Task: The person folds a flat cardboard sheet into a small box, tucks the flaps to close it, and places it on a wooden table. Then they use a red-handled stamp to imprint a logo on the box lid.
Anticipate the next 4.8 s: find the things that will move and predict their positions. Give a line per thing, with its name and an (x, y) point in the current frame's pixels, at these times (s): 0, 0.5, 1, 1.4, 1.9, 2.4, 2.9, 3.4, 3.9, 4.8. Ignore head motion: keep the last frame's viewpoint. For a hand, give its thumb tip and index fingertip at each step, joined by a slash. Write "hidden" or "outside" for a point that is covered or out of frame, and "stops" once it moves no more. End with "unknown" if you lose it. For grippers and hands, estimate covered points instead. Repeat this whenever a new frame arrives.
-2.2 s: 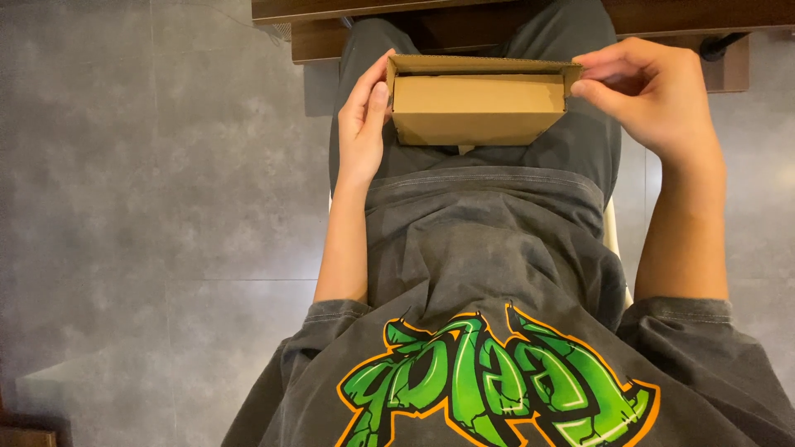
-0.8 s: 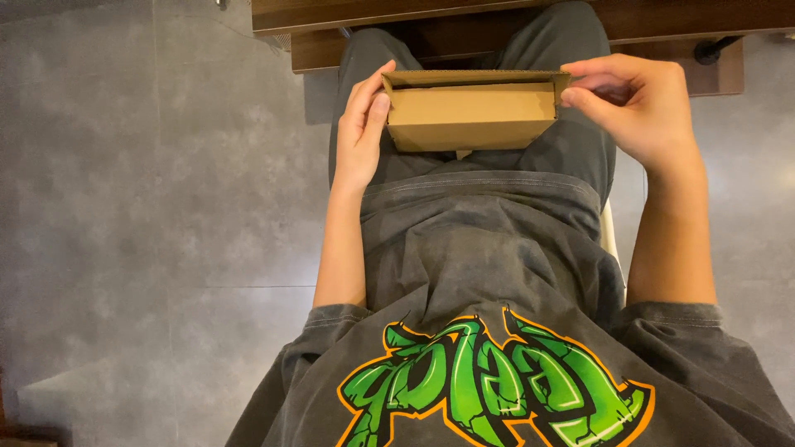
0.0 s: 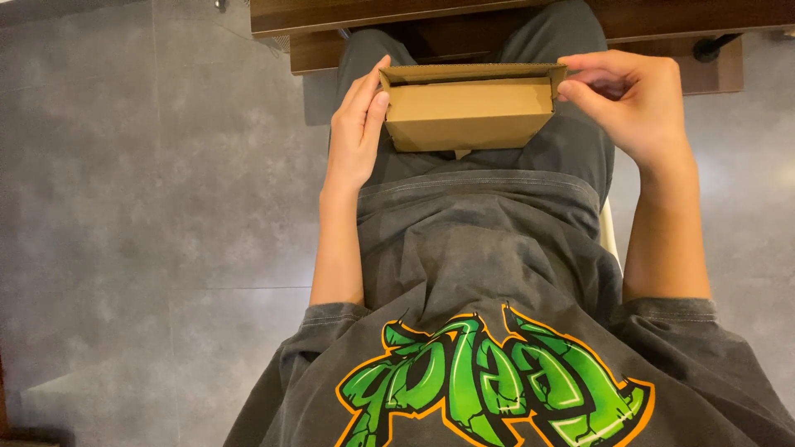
small brown cardboard box: (470, 109) (469, 111) (465, 113) (465, 113) (464, 113) (466, 113) (466, 113) (463, 93) (467, 83) (525, 159)
left hand: (382, 94)/(384, 59) (380, 98)/(380, 58) (373, 100)/(378, 64) (371, 103)/(382, 71) (372, 117)/(379, 78) (405, 138)/(387, 74) (406, 130)/(392, 78) (403, 97)/(385, 42) (403, 64)/(374, 14) (521, 156)/(515, 95)
right hand: (564, 87)/(561, 67) (565, 89)/(562, 65) (561, 89)/(557, 66) (560, 90)/(558, 68) (561, 92)/(557, 69) (561, 95)/(560, 72) (561, 96)/(558, 75) (533, 93)/(549, 33) (540, 80)/(557, 27) (530, 100)/(532, 102)

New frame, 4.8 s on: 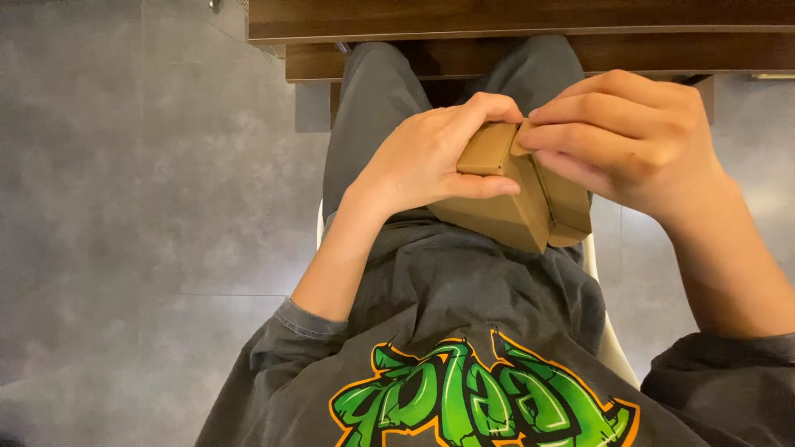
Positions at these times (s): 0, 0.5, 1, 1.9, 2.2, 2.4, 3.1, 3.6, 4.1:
small brown cardboard box: (519, 189) (521, 191) (519, 195) (522, 198) (515, 197) (507, 199) (496, 196) stops
left hand: (516, 185)/(512, 127) (522, 190)/(512, 130) (517, 191)/(508, 137) (516, 179)/(521, 133) (480, 161)/(493, 137) (456, 155)/(474, 143) (402, 143)/(399, 154) (463, 155)/(479, 108) (473, 154)/(493, 107)
right hand: (527, 135)/(529, 137) (532, 126)/(533, 139) (529, 148)/(527, 149) (529, 134)/(531, 132) (511, 126)/(496, 123) (495, 135)/(479, 125) (458, 122)/(440, 111) (492, 126)/(485, 128) (504, 119)/(490, 123)

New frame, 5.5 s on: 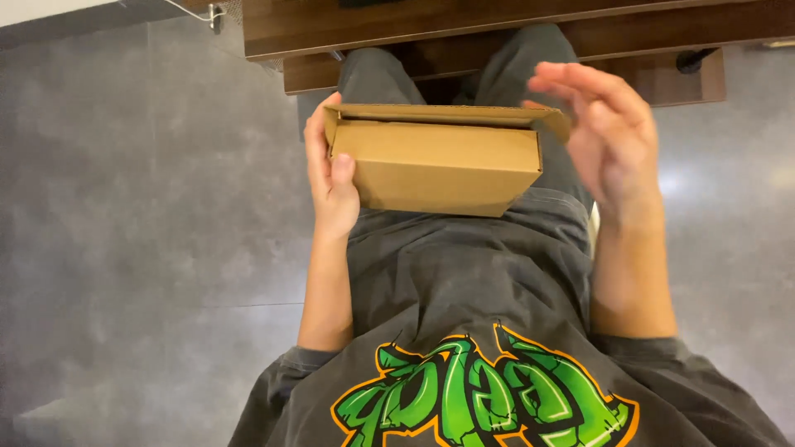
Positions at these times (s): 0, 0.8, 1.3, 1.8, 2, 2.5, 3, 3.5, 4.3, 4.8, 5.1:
small brown cardboard box: (440, 159) (461, 211) (482, 225) (480, 225) (481, 226) (481, 224) (474, 140) (484, 141) (484, 162) (455, 174) (455, 184)
left hand: (344, 152)/(334, 102) (397, 122)/(411, 105) (434, 137)/(477, 127) (428, 136)/(471, 126) (432, 136)/(475, 126) (432, 134)/(474, 126) (379, 127)/(379, 97) (388, 148)/(362, 93) (396, 145)/(390, 128) (341, 136)/(358, 116) (348, 142)/(353, 127)
right hand: (590, 111)/(566, 75) (524, 198)/(494, 149) (538, 259)/(565, 246) (531, 236)/(579, 236) (537, 253)/(573, 243) (546, 260)/(562, 252) (602, 100)/(601, 40) (631, 95)/(608, 69) (620, 87)/(597, 96) (592, 126)/(556, 107) (505, 191)/(534, 101)

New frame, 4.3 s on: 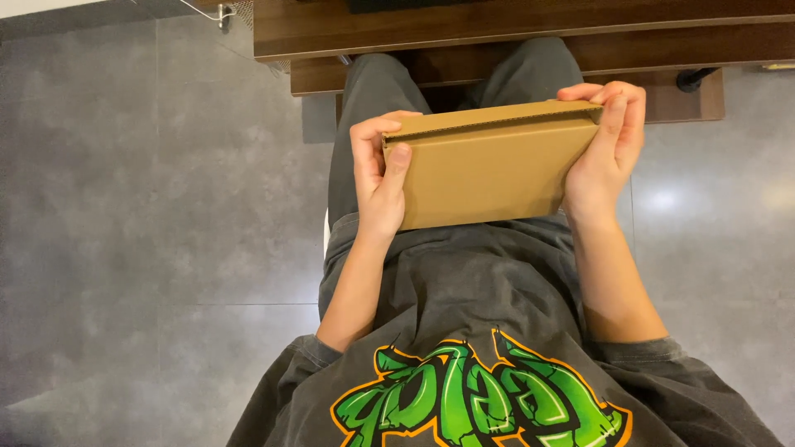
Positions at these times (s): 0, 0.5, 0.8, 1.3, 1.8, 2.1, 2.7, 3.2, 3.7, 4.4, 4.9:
small brown cardboard box: (487, 166) (458, 177) (458, 187) (474, 176) (489, 178) (486, 177) (481, 180) (485, 162) (460, 127) (474, 108) (459, 99)
left hand: (401, 146)/(396, 130) (347, 135)/(364, 117) (353, 142)/(358, 128) (386, 151)/(361, 132) (408, 156)/(373, 137) (401, 162)/(372, 121) (394, 163)/(366, 134) (408, 138)/(386, 114) (332, 105)/(382, 91) (428, 156)/(409, 123) (421, 153)/(405, 114)
right hand: (621, 98)/(598, 106) (594, 134)/(559, 115) (507, 194)/(539, 108) (547, 140)/(569, 87) (568, 134)/(587, 95) (574, 131)/(593, 89) (563, 131)/(578, 96) (557, 126)/(572, 91) (573, 112)/(533, 124) (516, 121)/(521, 99) (509, 133)/(509, 107)

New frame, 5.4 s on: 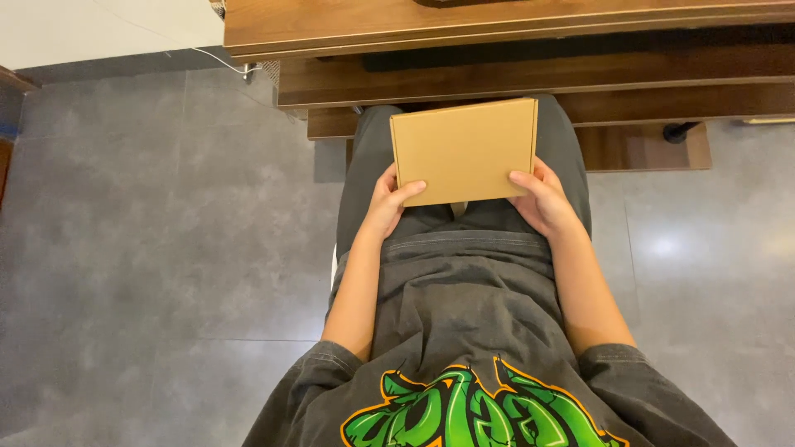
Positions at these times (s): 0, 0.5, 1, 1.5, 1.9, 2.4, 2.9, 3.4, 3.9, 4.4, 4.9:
small brown cardboard box: (465, 153) (472, 169) (479, 170) (479, 169) (469, 132) (514, 20) outside outside outside outside outside
left hand: (427, 184)/(418, 161) (421, 182)/(422, 164) (407, 168)/(438, 164) (414, 126)/(450, 123) outside outside outside outside outside outside outside
right hand: (504, 173)/(505, 152) (514, 179)/(507, 161) (562, 150)/(504, 146) (554, 129)/(512, 130) (559, 85)/(517, 83) outside outside outside outside outside outside

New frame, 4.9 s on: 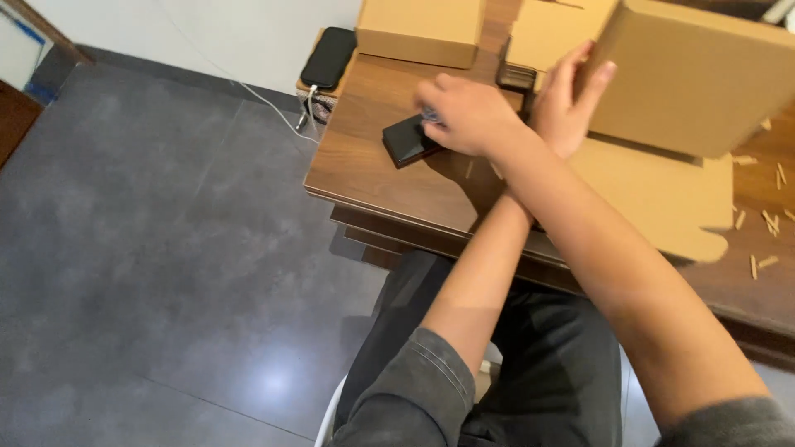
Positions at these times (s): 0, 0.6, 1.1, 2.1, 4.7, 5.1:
small brown cardboard box: (683, 81) (671, 75) (687, 102) (670, 88) (673, 169) (672, 170)
black and red stamp with crystal knob: (422, 133) (440, 107) outside outside hidden (646, 148)
left hand: (607, 69)/(590, 43) (604, 64)/(587, 39) (620, 74)/(609, 38) (598, 66)/(579, 41) (624, 201)/(611, 103) (624, 203)/(611, 102)
right hand: (427, 124)/(423, 108) (440, 99)/(436, 81) outside outside unknown

